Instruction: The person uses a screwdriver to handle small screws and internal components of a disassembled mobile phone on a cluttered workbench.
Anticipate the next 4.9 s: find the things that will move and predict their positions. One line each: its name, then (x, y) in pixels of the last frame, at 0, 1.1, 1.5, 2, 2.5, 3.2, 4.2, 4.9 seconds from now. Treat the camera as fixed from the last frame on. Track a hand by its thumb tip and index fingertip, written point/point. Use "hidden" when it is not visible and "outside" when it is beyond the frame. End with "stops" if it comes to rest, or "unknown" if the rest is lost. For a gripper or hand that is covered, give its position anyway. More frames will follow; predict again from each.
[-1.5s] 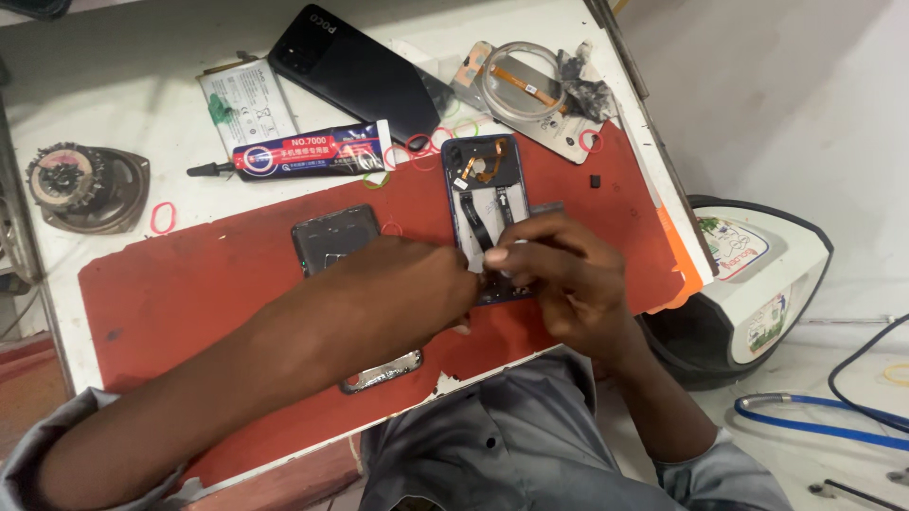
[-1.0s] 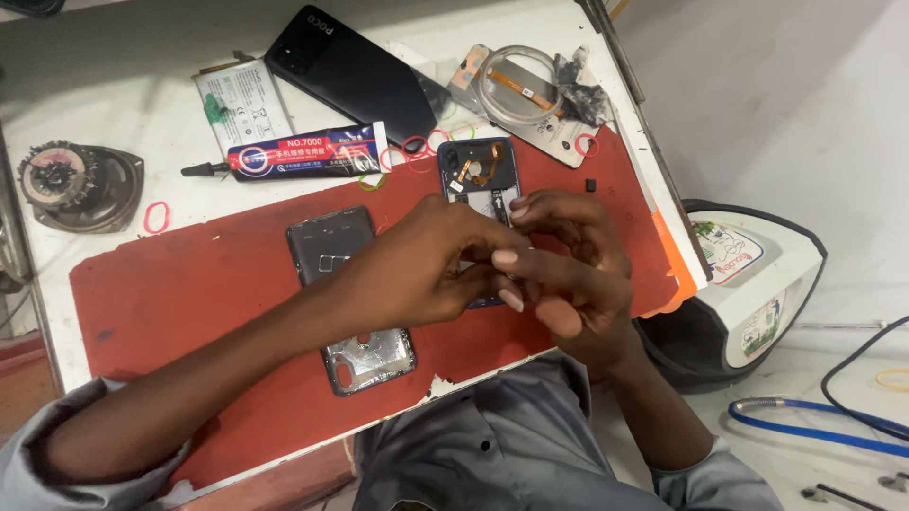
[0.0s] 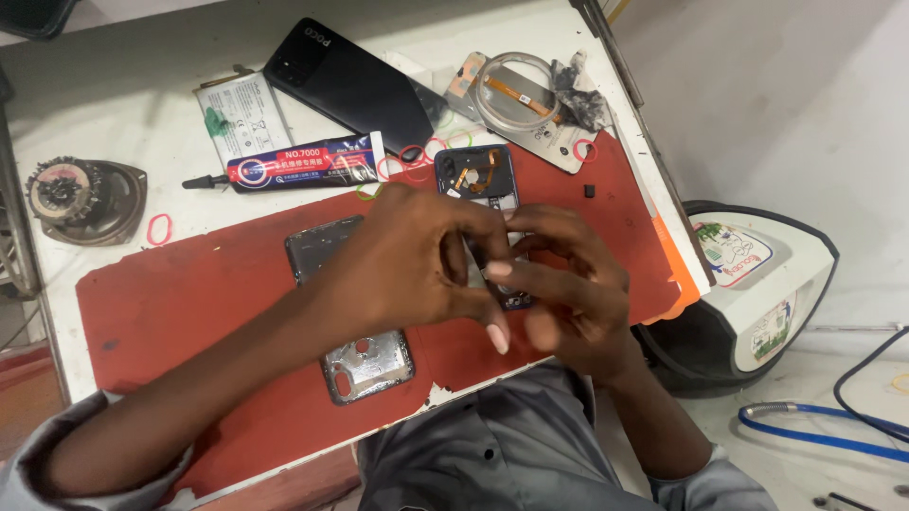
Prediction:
silver precision screwdriver: (503, 280) (516, 274) (515, 278) (514, 275) (519, 268) (553, 248) (521, 267) (518, 272)
left hand: (501, 319)/(483, 275) (462, 299)/(469, 293) (469, 305)/(464, 289) (465, 296)/(472, 291) (471, 303)/(472, 298) (377, 309)/(380, 308) (368, 315)/(385, 299) (410, 282)/(425, 275)
right hand: (514, 320)/(503, 269) (522, 283)/(524, 246) (543, 268)/(520, 239) (536, 281)/(524, 243) (536, 277)/(527, 227) (553, 258)/(597, 177) (521, 272)/(536, 213) (487, 304)/(504, 265)

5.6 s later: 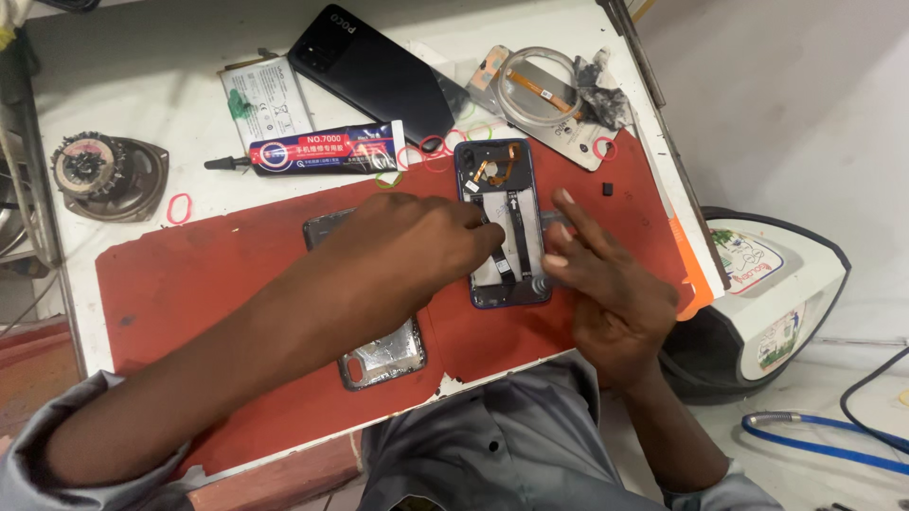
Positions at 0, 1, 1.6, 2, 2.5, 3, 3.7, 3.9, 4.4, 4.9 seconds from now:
silver precision screwdriver: (541, 285) (538, 283) (537, 285) (539, 288) (540, 288) (591, 269) (546, 276) stops
left hand: (429, 258)/(461, 253) (450, 258)/(470, 258) (451, 259)/(478, 256) (461, 278)/(477, 268) (483, 302)/(476, 288) (476, 293)/(484, 291) (473, 295)/(471, 288) (470, 294)/(470, 289) (475, 299)/(471, 287) (476, 300)/(473, 285)
right hand: (576, 268)/(551, 247) (565, 266)/(546, 251) (569, 268)/(551, 255) (567, 272)/(553, 259) (534, 299)/(568, 252) (588, 278)/(653, 219) (565, 278)/(576, 232) (564, 282)/(568, 240) stops

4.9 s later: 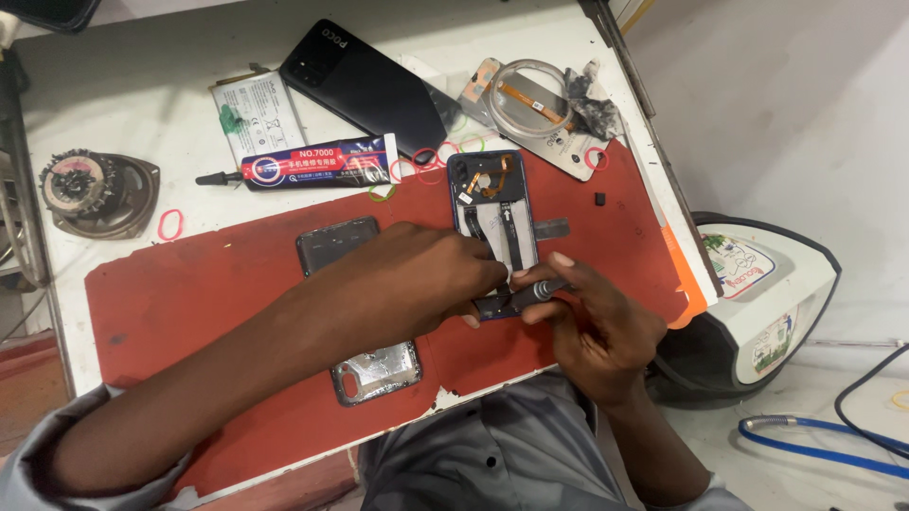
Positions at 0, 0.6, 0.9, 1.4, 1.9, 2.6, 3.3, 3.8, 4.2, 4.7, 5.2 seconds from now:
silver precision screwdriver: (538, 291) (531, 302) (537, 289) (533, 299) (530, 296) (522, 271) (509, 287) (491, 303) hidden hidden hidden
left hand: (471, 312)/(468, 297) (464, 304)/(472, 298) (467, 303)/(471, 296) (469, 306)/(471, 292) (470, 314)/(472, 295) (456, 291)/(475, 268) (458, 288)/(461, 256) (454, 279)/(459, 256) (452, 289)/(465, 258) (472, 320)/(498, 333) (482, 324)/(491, 305)
right hand: (558, 287)/(562, 247) (545, 303)/(531, 288) (536, 299)/(521, 288) (542, 281)/(541, 272) (554, 285)/(549, 274) (520, 279)/(554, 214) (512, 289)/(520, 236) (506, 315)/(464, 311) (508, 302)/(480, 300) (471, 351)/(465, 314) (527, 367)/(469, 310)

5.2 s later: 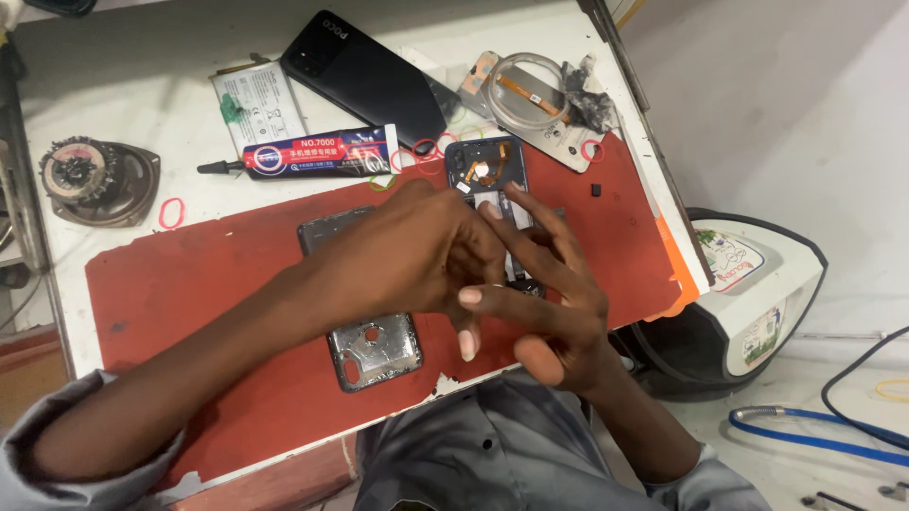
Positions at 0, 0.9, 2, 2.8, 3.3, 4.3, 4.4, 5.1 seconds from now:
left hand: (477, 307)/(486, 289) (458, 294)/(471, 284) (463, 293)/(495, 305) (455, 292)/(490, 297) (459, 263)/(499, 278) (476, 289)/(494, 283) (475, 291)/(485, 279) (467, 286)/(498, 281)
right hand: (523, 344)/(466, 292) (516, 311)/(476, 269) (530, 353)/(475, 281) (530, 332)/(474, 275) (548, 340)/(476, 273) (543, 340)/(472, 276) (546, 341)/(473, 273) (547, 346)/(473, 272)

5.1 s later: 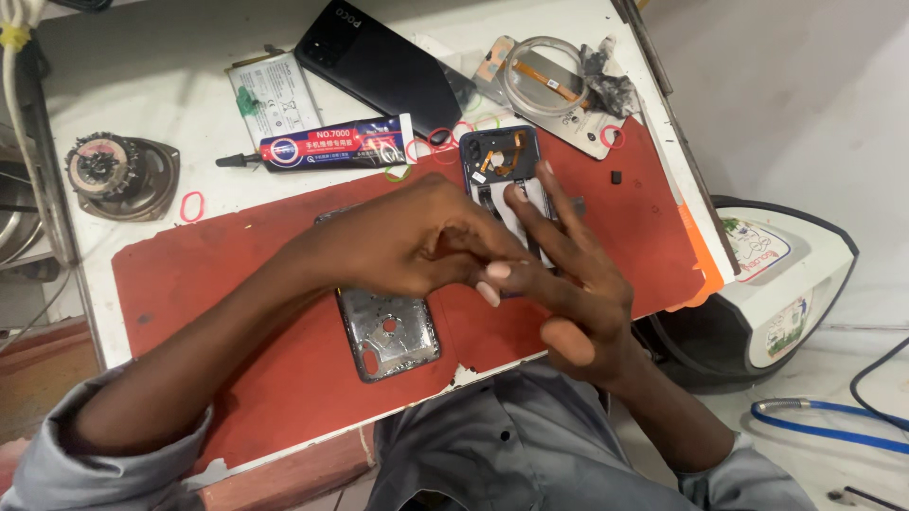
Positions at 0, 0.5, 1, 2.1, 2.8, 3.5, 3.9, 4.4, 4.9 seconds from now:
silver precision screwdriver: hidden hidden hidden (516, 282) (543, 250) (595, 229) (613, 239) (586, 238) (527, 255)
left hand: (484, 279)/(515, 274) (487, 273)/(521, 271) (501, 282)/(513, 263) (460, 275)/(472, 268) (479, 305)/(476, 288) (497, 265)/(511, 253) (512, 263)/(517, 246) (498, 197)/(496, 183) (495, 169)/(489, 166)
right hand: (568, 343)/(491, 265) (565, 336)/(491, 258) (565, 338)/(494, 257) (542, 263)/(523, 256) (537, 264)/(588, 187) (588, 233)/(671, 178) (607, 242)/(706, 200) (575, 248)/(659, 184) (524, 265)/(552, 198)

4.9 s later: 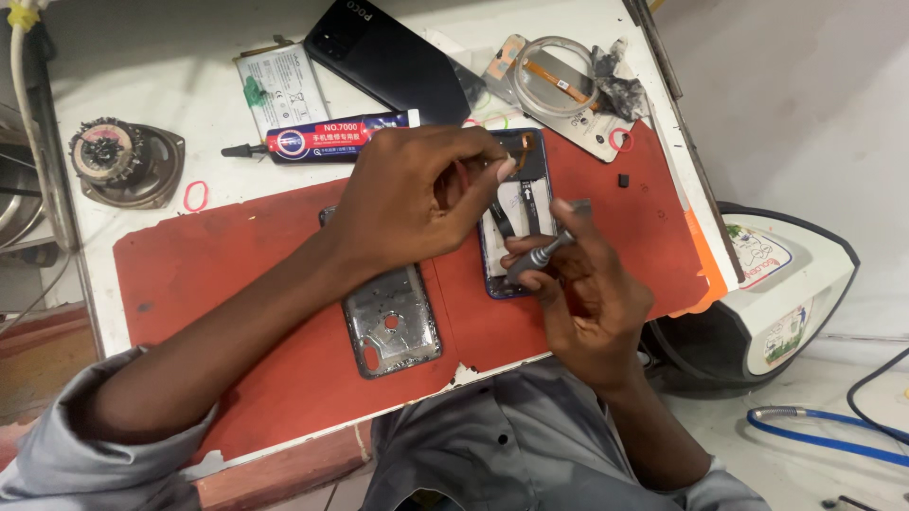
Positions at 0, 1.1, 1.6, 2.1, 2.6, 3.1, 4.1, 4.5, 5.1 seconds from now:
silver precision screwdriver: (535, 260) (520, 268) (523, 269) (524, 271) (509, 279) (505, 260) (500, 272) (508, 254) (503, 272)
left hand: (505, 173)/(499, 170) (467, 150)/(449, 156) (493, 202)/(549, 183) (475, 274)/(499, 261) (494, 298)/(494, 272) (495, 281)/(506, 299) (513, 305)/(485, 267) (487, 275)/(506, 284) (490, 299)/(487, 274)
right hand: (531, 270)/(562, 203) (489, 301)/(507, 255) (525, 278)/(501, 266) (558, 256)/(530, 234) (549, 270)/(507, 258) (548, 335)/(476, 262) (560, 322)/(489, 249) (563, 333)/(483, 252) (559, 319)/(489, 249)

